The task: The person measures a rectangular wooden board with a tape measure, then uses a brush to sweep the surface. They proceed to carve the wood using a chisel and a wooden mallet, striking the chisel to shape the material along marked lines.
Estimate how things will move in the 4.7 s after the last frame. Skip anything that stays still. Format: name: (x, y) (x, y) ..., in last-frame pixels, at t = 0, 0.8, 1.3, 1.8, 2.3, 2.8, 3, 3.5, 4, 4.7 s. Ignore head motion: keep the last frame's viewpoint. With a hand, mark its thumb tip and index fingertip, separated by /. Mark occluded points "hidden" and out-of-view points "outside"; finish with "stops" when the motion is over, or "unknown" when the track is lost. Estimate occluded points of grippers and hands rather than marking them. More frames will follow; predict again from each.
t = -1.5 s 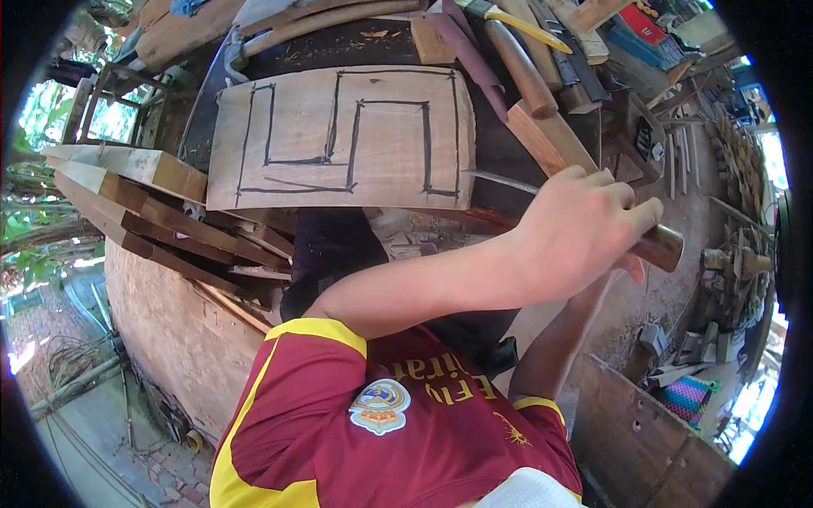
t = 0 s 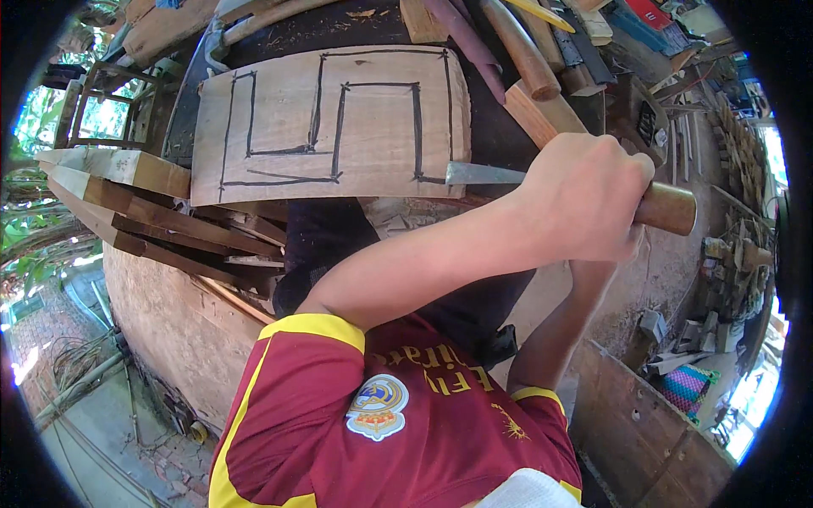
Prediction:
wooden-handled chisel: (578, 190) (578, 181) (579, 184) (580, 177) (579, 178) (574, 181) (577, 183) (569, 180) (560, 178) (543, 173)
wooden block mallet: (551, 124) (549, 121) (616, 172) (719, 273) (702, 210) (700, 220) (712, 285) (700, 248) (673, 216) (680, 248)
left hand: (624, 218)/(613, 192) (627, 199)/(614, 177) (625, 205)/(613, 185) (625, 197)/(614, 175) (622, 197)/(613, 178) (615, 201)/(609, 182) (615, 203)/(610, 184) (608, 204)/(606, 184) (598, 200)/(596, 182) (587, 194)/(581, 180)
right hand: (582, 192)/(608, 187) (593, 186)/(620, 176) (622, 245)/(650, 223) (690, 284)/(715, 271) (662, 256)/(698, 249) (654, 259)/(693, 252) (674, 259)/(701, 261) (648, 255)/(683, 250) (633, 256)/(671, 247) (634, 253)/(669, 250)

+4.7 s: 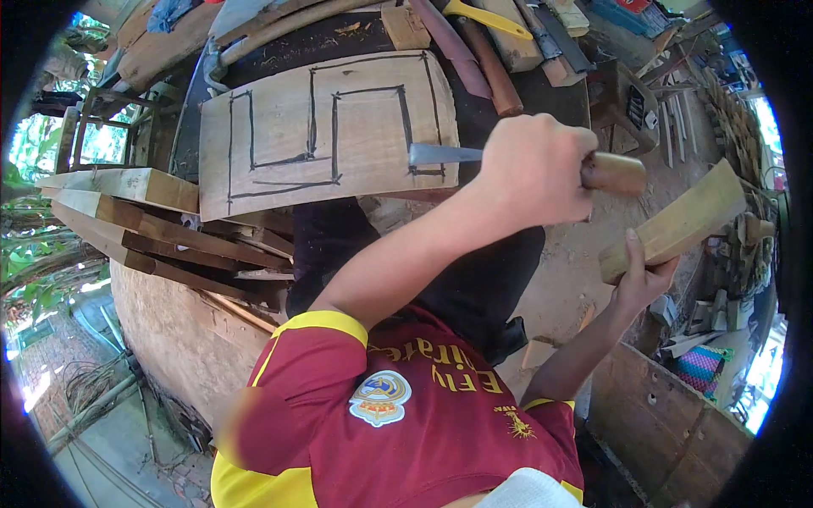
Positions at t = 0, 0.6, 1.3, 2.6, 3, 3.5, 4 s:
wooden-handled chisel: (531, 163) (562, 129) (560, 129) (556, 135) (552, 133) stops
wooden block mallet: (676, 224) (680, 237) (753, 282) (697, 183) (682, 171) (673, 165) (705, 197)
left hand: (575, 178)/(568, 165) (612, 136)/(599, 118) (609, 136)/(599, 112) (599, 145)/(592, 127) (595, 145)/(590, 127) stops
right hand: (631, 233)/(665, 228) (625, 248)/(669, 242) (739, 255)/(751, 247) (660, 206)/(689, 198) (649, 216)/(686, 200) (646, 212)/(678, 192) (669, 215)/(699, 209)

